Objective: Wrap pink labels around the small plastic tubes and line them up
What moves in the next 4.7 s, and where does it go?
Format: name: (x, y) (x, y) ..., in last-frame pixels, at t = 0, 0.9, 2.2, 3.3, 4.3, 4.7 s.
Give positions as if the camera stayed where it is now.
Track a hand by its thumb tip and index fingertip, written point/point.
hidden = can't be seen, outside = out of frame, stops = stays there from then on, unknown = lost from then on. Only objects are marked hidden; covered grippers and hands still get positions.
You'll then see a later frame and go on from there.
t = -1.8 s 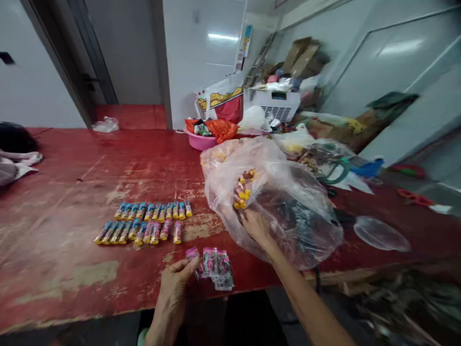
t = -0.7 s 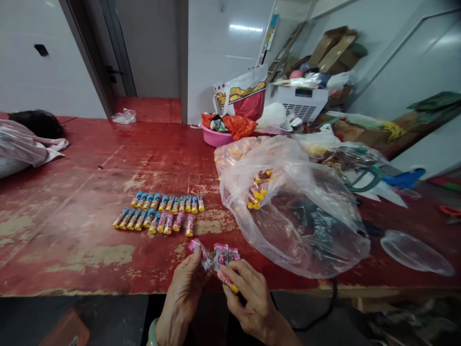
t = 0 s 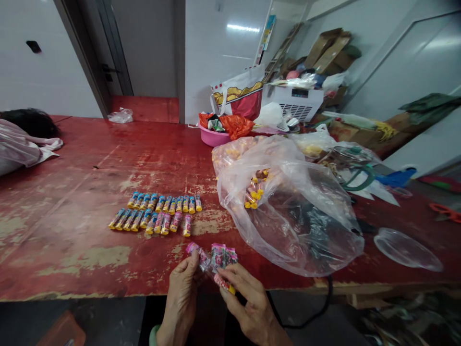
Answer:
small plastic tube with yellow cap: (225, 284) (229, 286) (239, 293) (234, 300) (221, 284) (208, 279)
pink label sleeve: (197, 254) (198, 259) (204, 261) (208, 265) (216, 271) (204, 269)
left hand: (227, 252)/(231, 260) (228, 254)/(232, 257) (233, 262)/(238, 267) (243, 274)/(243, 276) (251, 287)/(258, 282) (240, 282)/(244, 273)
right hand: (255, 285)/(246, 274) (261, 287)/(255, 274) (265, 297)/(260, 284) (258, 299)/(258, 288) (253, 290)/(256, 292) (242, 288)/(241, 279)

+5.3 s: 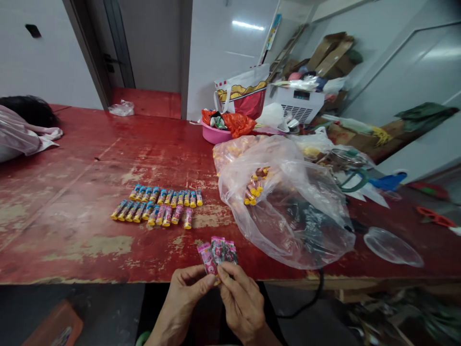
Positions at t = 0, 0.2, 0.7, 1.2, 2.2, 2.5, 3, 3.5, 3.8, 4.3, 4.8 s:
pink label sleeve: (208, 259) (210, 259) (209, 257) (211, 257) (212, 257) (212, 257) (219, 265) (220, 264) (220, 265) (218, 265) (209, 257)
left hand: (246, 277)/(247, 264) (248, 278)/(249, 266) (237, 262)/(242, 256) (242, 267)/(243, 257) (242, 270)/(246, 257) (242, 269)/(247, 256) (248, 278)/(254, 264) (246, 277)/(252, 264) (248, 280)/(254, 264) (248, 281)/(253, 264) (244, 276)/(248, 261)
right hand: (255, 281)/(245, 269) (257, 282)/(246, 269) (253, 278)/(246, 270) (257, 280)/(248, 272) (256, 280)/(249, 271) (254, 282)/(248, 274) (253, 291)/(254, 249) (252, 289)/(252, 254) (253, 290)/(252, 254) (254, 290)/(252, 256) (247, 277)/(251, 244)

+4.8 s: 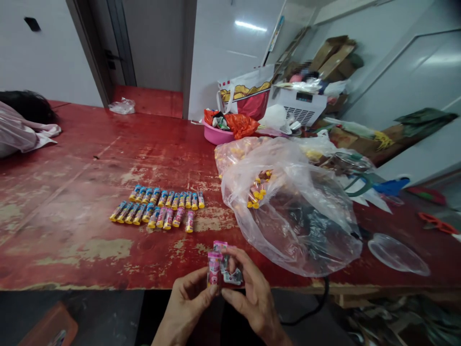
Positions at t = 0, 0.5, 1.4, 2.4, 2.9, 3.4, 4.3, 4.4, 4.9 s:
small plastic tube with yellow cap: (214, 272) (207, 229) (207, 215) stops
pink label sleeve: (214, 267) (207, 226) (207, 213) stops
small plastic tube with yellow cap: hidden hidden hidden hidden hidden (250, 193) (236, 268) (234, 268) (225, 274)
pink label sleeve: hidden hidden (223, 242) (225, 241) (223, 244) (217, 261) (213, 249) (212, 251) (204, 255)
left hand: (249, 285)/(253, 268) (222, 263)/(219, 250) unknown
right hand: (251, 285)/(255, 249) (233, 226)/(234, 221) (294, 211)/(289, 214) (257, 253)/(248, 252) (255, 264)/(254, 254) (282, 194)/(280, 196) (269, 281)/(258, 262) (269, 280)/(259, 263) (262, 284)/(255, 272)

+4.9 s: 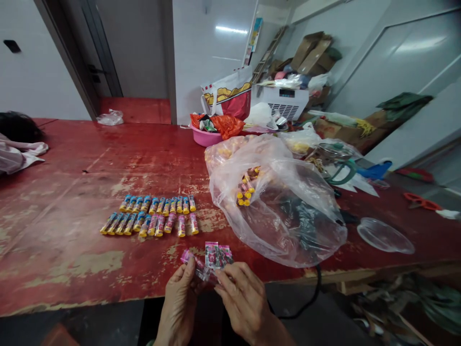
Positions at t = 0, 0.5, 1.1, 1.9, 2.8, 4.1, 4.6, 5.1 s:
small plastic tube with yellow cap: (214, 279) (214, 279) (221, 288) (217, 288) (209, 278) hidden hidden (197, 266)
pink label sleeve: (193, 262) (200, 262) (208, 267) (211, 276) (203, 266) hidden hidden (195, 260)
left hand: (223, 258)/(227, 263) (234, 267)/(231, 268) (241, 277)/(242, 266) (247, 291)/(250, 278) (237, 275)/(240, 266) unknown
right hand: (251, 285)/(243, 274) (247, 290)/(243, 283) (263, 294)/(253, 279) (264, 300)/(252, 291) (256, 288)/(244, 284) (222, 198)/(223, 198) (222, 204)/(223, 198) (223, 202)/(225, 199)

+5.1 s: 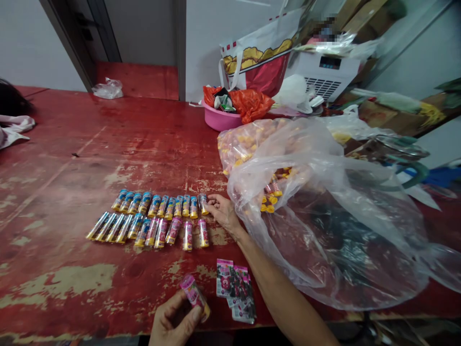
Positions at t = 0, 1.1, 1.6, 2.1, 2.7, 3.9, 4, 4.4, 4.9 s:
small plastic tube with yellow cap: (203, 234) (200, 235) (196, 235) (197, 244) (197, 240) (195, 260) (195, 260) (192, 249) (195, 240)
pink label sleeve: (203, 231) (200, 232) (195, 233) (196, 242) (196, 238) (194, 256) (194, 256) (191, 246) (194, 237)
small plastic tube with yellow cap: (197, 298) (193, 299) (184, 301) (177, 313) (174, 308) stops
pink label sleeve: (193, 292) (189, 293) (180, 295) (174, 305) (172, 302) stops
left hand: (229, 306)/(232, 299) (229, 304)/(231, 295) (224, 303)/(229, 291) (214, 313)/(222, 297) (212, 310)/(217, 298) (212, 304)/(216, 298) stops
right hand: (232, 204)/(233, 199) (237, 221)/(237, 224) (232, 233)/(233, 227) (228, 238)/(233, 237) (230, 242)/(233, 233) (237, 255)/(229, 247) (236, 254)/(229, 246) (232, 245)/(229, 239) (231, 237)/(230, 233)

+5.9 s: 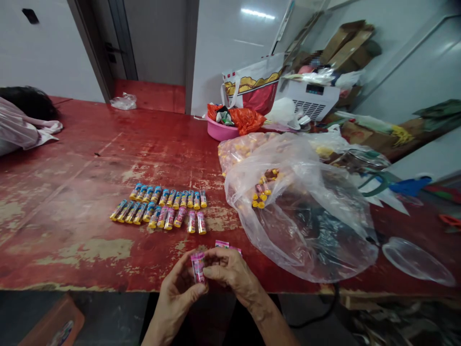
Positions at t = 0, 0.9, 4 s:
small plastic tube with yellow cap: (200, 271) (211, 222) (208, 214)
pink label sleeve: (198, 267) (211, 220) (208, 212)
left hand: (232, 282)/(224, 251) (219, 270)/(216, 260) (240, 232)/(239, 220)
right hand: (231, 270)/(225, 259) (238, 221)/(240, 218) (370, 333)/(334, 288)

